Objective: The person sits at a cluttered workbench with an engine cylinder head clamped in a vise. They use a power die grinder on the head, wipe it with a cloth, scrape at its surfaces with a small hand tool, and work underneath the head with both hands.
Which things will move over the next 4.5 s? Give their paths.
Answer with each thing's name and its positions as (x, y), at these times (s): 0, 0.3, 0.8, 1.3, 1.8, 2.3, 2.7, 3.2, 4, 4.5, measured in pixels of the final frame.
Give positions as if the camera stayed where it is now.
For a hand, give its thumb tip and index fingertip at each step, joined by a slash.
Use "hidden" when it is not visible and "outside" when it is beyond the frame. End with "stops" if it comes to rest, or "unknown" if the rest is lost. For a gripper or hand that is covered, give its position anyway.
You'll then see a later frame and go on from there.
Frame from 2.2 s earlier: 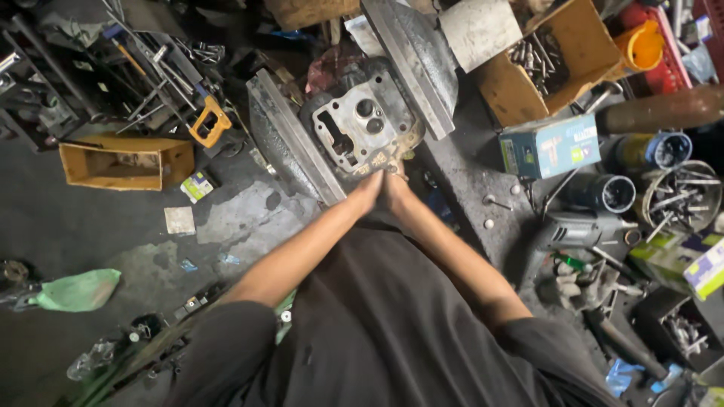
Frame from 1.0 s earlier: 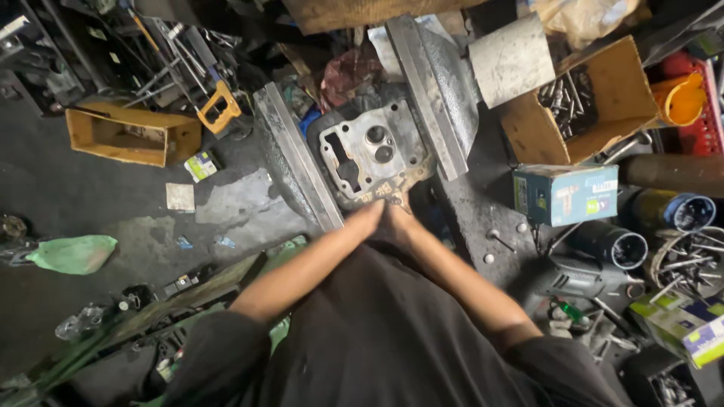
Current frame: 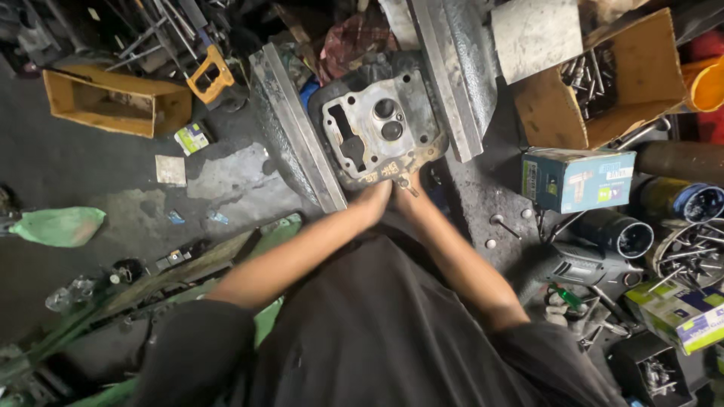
right hand: (393, 150)/(376, 144) (392, 139)/(372, 135) (395, 150)/(383, 140) (397, 151)/(379, 146) (404, 152)/(376, 150) (398, 146)/(379, 148) (394, 164)/(379, 165) (394, 161)/(378, 163) (391, 167)/(388, 154) (395, 169)/(386, 162)

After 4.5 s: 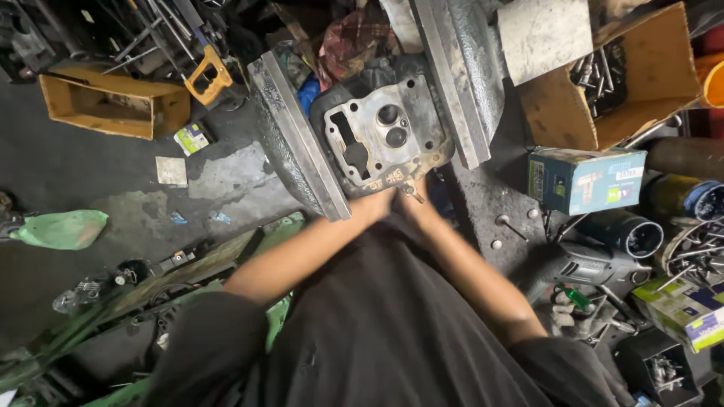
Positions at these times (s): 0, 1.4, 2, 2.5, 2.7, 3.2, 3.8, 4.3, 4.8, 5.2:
right hand: (397, 167)/(388, 160) (393, 160)/(388, 148) (390, 160)/(381, 152) (396, 159)/(390, 149) (394, 161)/(386, 153) (393, 154)/(382, 146) (397, 152)/(387, 143) (396, 156)/(386, 146) (395, 164)/(388, 157) (401, 153)/(387, 152)

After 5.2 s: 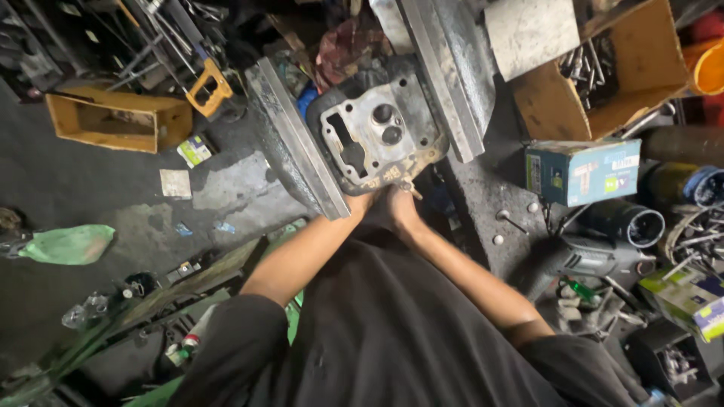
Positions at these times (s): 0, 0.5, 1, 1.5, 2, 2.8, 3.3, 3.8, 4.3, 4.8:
dark round engine valve: (391, 136) (389, 135) (388, 133) (390, 136) (393, 133) (390, 128) (396, 121) (396, 126) (398, 128) (400, 130)
left hand: (394, 173)/(392, 161) (396, 184)/(393, 169) (389, 171)/(389, 162) (396, 178)/(398, 169) (392, 175)/(395, 165) (397, 171)/(396, 158) (394, 165)/(396, 163) (400, 175)/(397, 160) (397, 159)/(398, 146) (398, 160)/(400, 147)
right hand: (400, 156)/(386, 156) (397, 163)/(386, 161) (396, 156)/(384, 148) (396, 157)/(381, 151) (392, 161)/(382, 152) (392, 149)/(381, 142) (400, 145)/(384, 138) (401, 151)/(392, 139) (402, 151)/(389, 148) (400, 152)/(389, 149)

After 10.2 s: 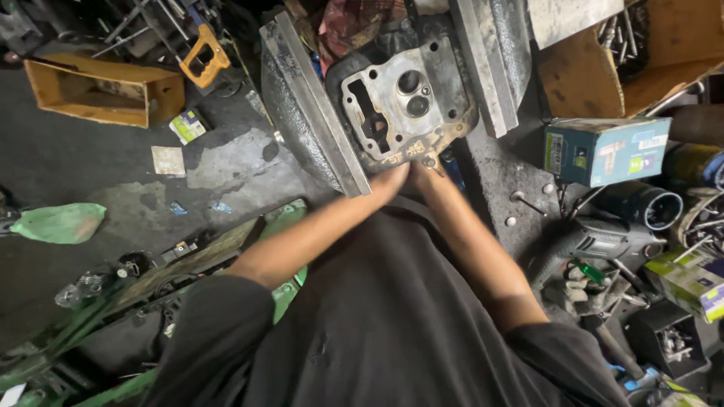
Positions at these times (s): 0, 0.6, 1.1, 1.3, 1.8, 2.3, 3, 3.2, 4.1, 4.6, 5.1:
dark round engine valve: (417, 106) (416, 107) (417, 108) (417, 112) (415, 111) (404, 105) (379, 83) (378, 74) (411, 53) (412, 61) (413, 69)
left hand: (412, 149)/(412, 136) (409, 150)/(406, 139) (408, 142)/(402, 133) (404, 144)/(398, 136) (407, 152)/(406, 140) (396, 146)/(401, 136) (394, 118)/(390, 106) (391, 133)/(394, 124) (404, 122)/(406, 114) (409, 108)/(411, 86) (394, 119)/(390, 105)
right hand: (410, 131)/(399, 124) (413, 122)/(400, 116) (415, 130)/(401, 124) (411, 132)/(396, 128) (410, 129)/(395, 123) (411, 116)/(396, 108) (403, 112)/(399, 99) (400, 96)/(393, 88) (416, 131)/(459, 73) (420, 149)/(438, 89) (433, 137)/(432, 130)

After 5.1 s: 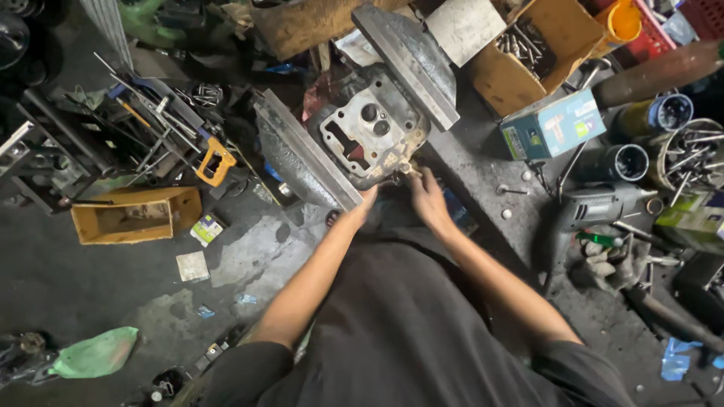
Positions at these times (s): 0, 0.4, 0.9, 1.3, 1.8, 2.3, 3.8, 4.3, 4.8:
dark round engine valve: (381, 128) (377, 143) (374, 156) (371, 155) (372, 150) (370, 144) stops
left hand: (378, 170)/(372, 161) (386, 167)/(385, 157) (378, 173)/(378, 171) (392, 204)/(390, 183) (380, 179)/(383, 180) (382, 175)/(385, 174) (380, 173)/(384, 167) (378, 159)/(383, 158) (386, 159)/(392, 154)
right hand: (413, 172)/(411, 168) (393, 163)/(381, 163) (388, 168)/(379, 164) (381, 176)/(373, 174) (388, 169)/(375, 167) (383, 161)/(368, 162) (385, 156)/(379, 150) (380, 156)/(371, 151) (385, 159)/(373, 157)

